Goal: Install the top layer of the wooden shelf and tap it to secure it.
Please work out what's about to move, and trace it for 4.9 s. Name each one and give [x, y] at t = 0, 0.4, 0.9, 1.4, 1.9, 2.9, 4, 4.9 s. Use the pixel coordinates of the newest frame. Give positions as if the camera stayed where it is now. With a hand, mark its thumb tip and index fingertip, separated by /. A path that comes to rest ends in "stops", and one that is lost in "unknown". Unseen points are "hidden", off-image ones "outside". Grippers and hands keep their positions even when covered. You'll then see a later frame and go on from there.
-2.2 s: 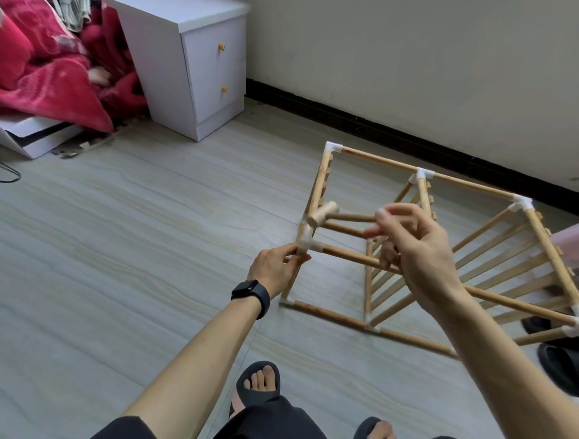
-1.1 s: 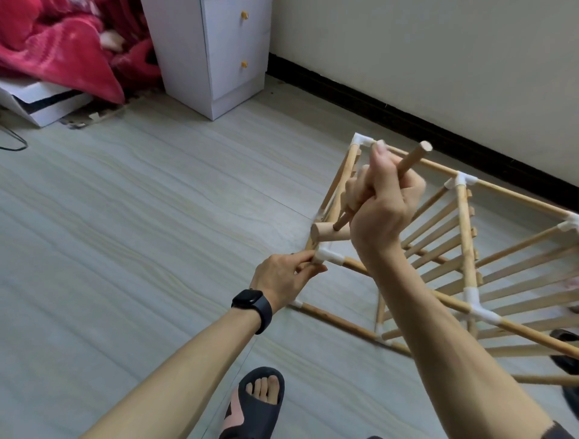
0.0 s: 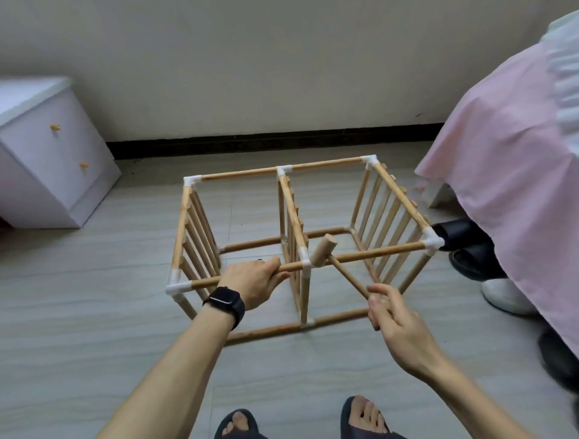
small wooden mallet: [344, 272] [317, 271] [328, 239] [327, 242] [319, 252] [311, 269] [283, 245] [297, 228]
wooden slatted shelf with white connectors: [297, 244] [284, 250] [284, 250] [283, 250] [282, 250] [282, 249] [275, 241] [254, 250]
left hand: [288, 271]/[272, 273] [262, 270]/[255, 273] [263, 270]/[256, 274] [263, 270]/[256, 273] [263, 270]/[256, 273] [263, 271]/[256, 273] [267, 268]/[252, 280] [222, 285]/[211, 288]
right hand: [371, 298]/[360, 292] [344, 286]/[352, 309] [350, 279]/[353, 296] [350, 283]/[353, 300] [346, 285]/[351, 303] [342, 284]/[341, 294] [284, 195]/[283, 219] [325, 192]/[304, 216]

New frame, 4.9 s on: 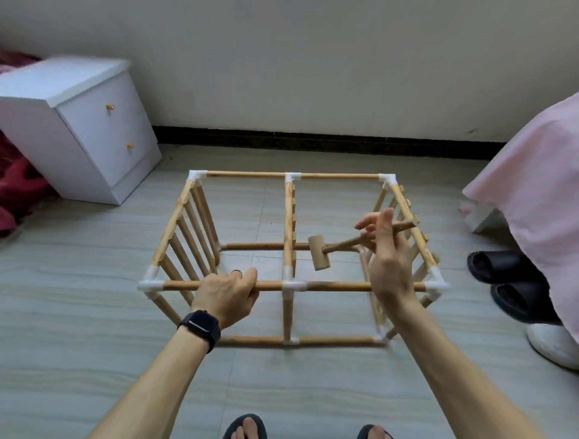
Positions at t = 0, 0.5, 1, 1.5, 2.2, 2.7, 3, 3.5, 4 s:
small wooden mallet: [346, 243] [404, 301] [426, 313] [423, 315] [418, 311] [416, 314] [428, 264] [424, 254] [410, 253]
wooden slatted shelf with white connectors: [289, 255] [251, 265] [255, 261] [256, 265] [255, 266] [254, 264] [255, 267] [250, 259] [253, 258]
left hand: [252, 286]/[242, 289] [300, 313]/[293, 269] [344, 289]/[324, 292] [343, 308]/[336, 273] [343, 307]/[335, 276] [343, 309]/[336, 275] [332, 287]/[328, 254] [286, 261]/[260, 232] [284, 261]/[260, 233]
right hand: [385, 211]/[356, 232] [412, 342]/[394, 329] [454, 348]/[448, 362] [453, 345]/[440, 366] [448, 338]/[446, 361] [439, 339]/[439, 365] [440, 298]/[439, 288] [444, 192]/[426, 203] [438, 192]/[431, 227]

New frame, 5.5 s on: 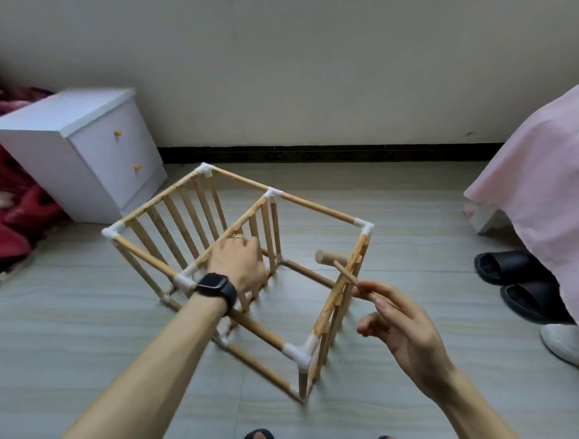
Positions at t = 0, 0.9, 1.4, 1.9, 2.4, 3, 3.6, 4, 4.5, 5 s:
small wooden mallet: [346, 273] [372, 275] [361, 313] [361, 312] [373, 289] [366, 295] [358, 319] [364, 280] [329, 280] [314, 287]
wooden slatted shelf with white connectors: [249, 267] [255, 276] [247, 264] [245, 266] [246, 264] [246, 264] [246, 264] [245, 262] [244, 257] [241, 255]
left hand: [259, 258]/[259, 247] [319, 322]/[314, 317] [295, 331]/[296, 284] [302, 316]/[295, 284] [301, 314]/[294, 291] [301, 313]/[293, 295] [300, 315]/[293, 297] [297, 301]/[299, 279] [295, 302]/[293, 287] [294, 301]/[290, 303]
right hand: [372, 298]/[359, 288] [384, 299]/[376, 292] [386, 340]/[380, 346] [380, 338]/[388, 356] [397, 326]/[396, 350] [392, 327]/[397, 357] [385, 344]/[392, 373] [401, 255]/[387, 258] [337, 213]/[335, 248] [314, 239]/[314, 268]

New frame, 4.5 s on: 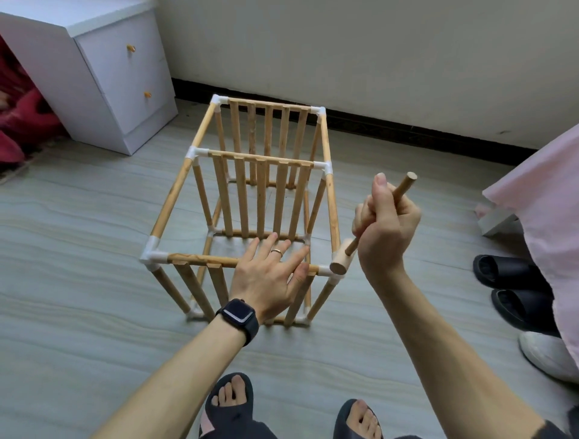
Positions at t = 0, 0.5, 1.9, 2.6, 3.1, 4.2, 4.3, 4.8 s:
small wooden mallet: [356, 243] [335, 248] [405, 264] [359, 221] [347, 223] [371, 197] [377, 176] [355, 167]
wooden slatted shelf with white connectors: [257, 206] [253, 204] [254, 231] [259, 229] [256, 225] [253, 222] stops
left hand: [303, 262]/[301, 247] [301, 261]/[295, 263] [329, 278]/[327, 241] [306, 202]/[304, 204] [306, 201]/[305, 193] stops
right hand: [380, 173]/[372, 210] [345, 199]/[338, 229] [452, 247]/[414, 258] [375, 246]/[365, 251] [368, 236]/[371, 250] [384, 218]/[382, 206] [392, 195]/[388, 185] [391, 104]/[381, 139]

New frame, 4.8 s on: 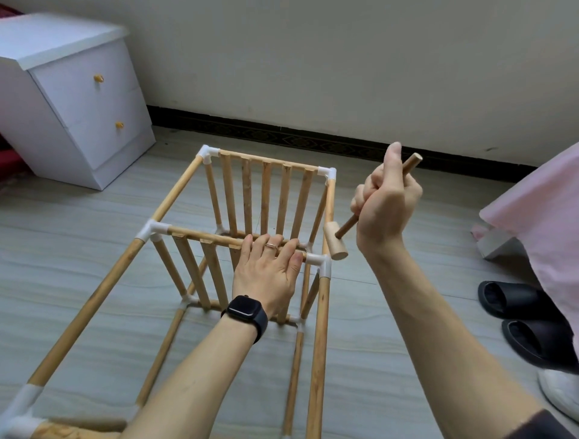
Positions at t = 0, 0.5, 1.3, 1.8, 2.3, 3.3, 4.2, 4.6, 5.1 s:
small wooden mallet: [353, 220] [345, 252] [365, 222] [366, 337] [311, 289] [361, 270] [278, 309] [181, 350] [162, 339]
wooden slatted shelf with white connectors: [235, 274] [234, 274] [239, 278] [243, 289] [236, 280] [331, 313] [334, 323] [322, 322] [310, 321]
left hand: [297, 251]/[296, 238] [297, 251]/[298, 243] [298, 251]/[294, 241] [331, 274]/[295, 273] [321, 318]/[303, 305] [271, 312]/[271, 302] [164, 343]/[158, 319] [160, 332]/[157, 339] [159, 332]/[157, 330]
right hand: [391, 146]/[384, 189] [353, 196]/[349, 225] [419, 198]/[379, 211] [360, 336]/[350, 335] [306, 293]/[302, 291] [351, 232]/[353, 251] [312, 335]/[303, 325] [222, 368]/[220, 376] [198, 354]/[223, 370]

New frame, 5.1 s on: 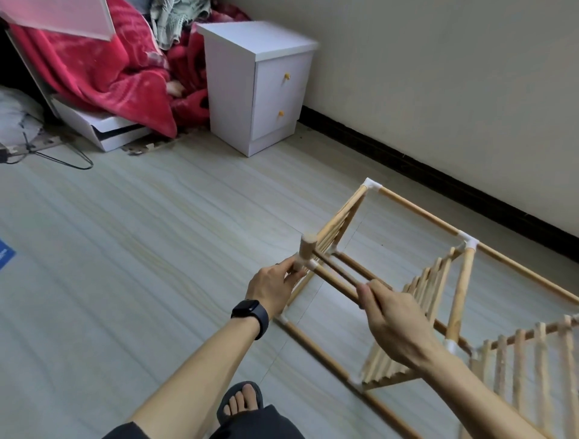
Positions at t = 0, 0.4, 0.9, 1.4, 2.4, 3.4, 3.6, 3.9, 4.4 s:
small wooden mallet: [332, 266] [334, 269] [329, 266] [338, 252] [322, 211] outside [554, 393] [501, 377] [504, 389]
wooden slatted shelf with white connectors: [421, 312] [421, 311] [422, 313] [427, 313] [416, 291] [447, 325] [448, 324] [445, 314] [445, 314]
left hand: [303, 267]/[296, 266] [302, 266]/[295, 265] [303, 268]/[297, 267] [303, 267]/[297, 267] [302, 270]/[294, 264] [430, 353]/[422, 329] [437, 348]/[423, 329] [435, 337]/[431, 307] [437, 335]/[438, 305]
right hand: [360, 284]/[361, 307] [359, 281]/[363, 306] [359, 281]/[363, 307] [360, 268]/[361, 280] [330, 160]/[328, 187] [571, 403]/[542, 385] outside/[544, 415] [516, 428]/[503, 426] [531, 429]/outside

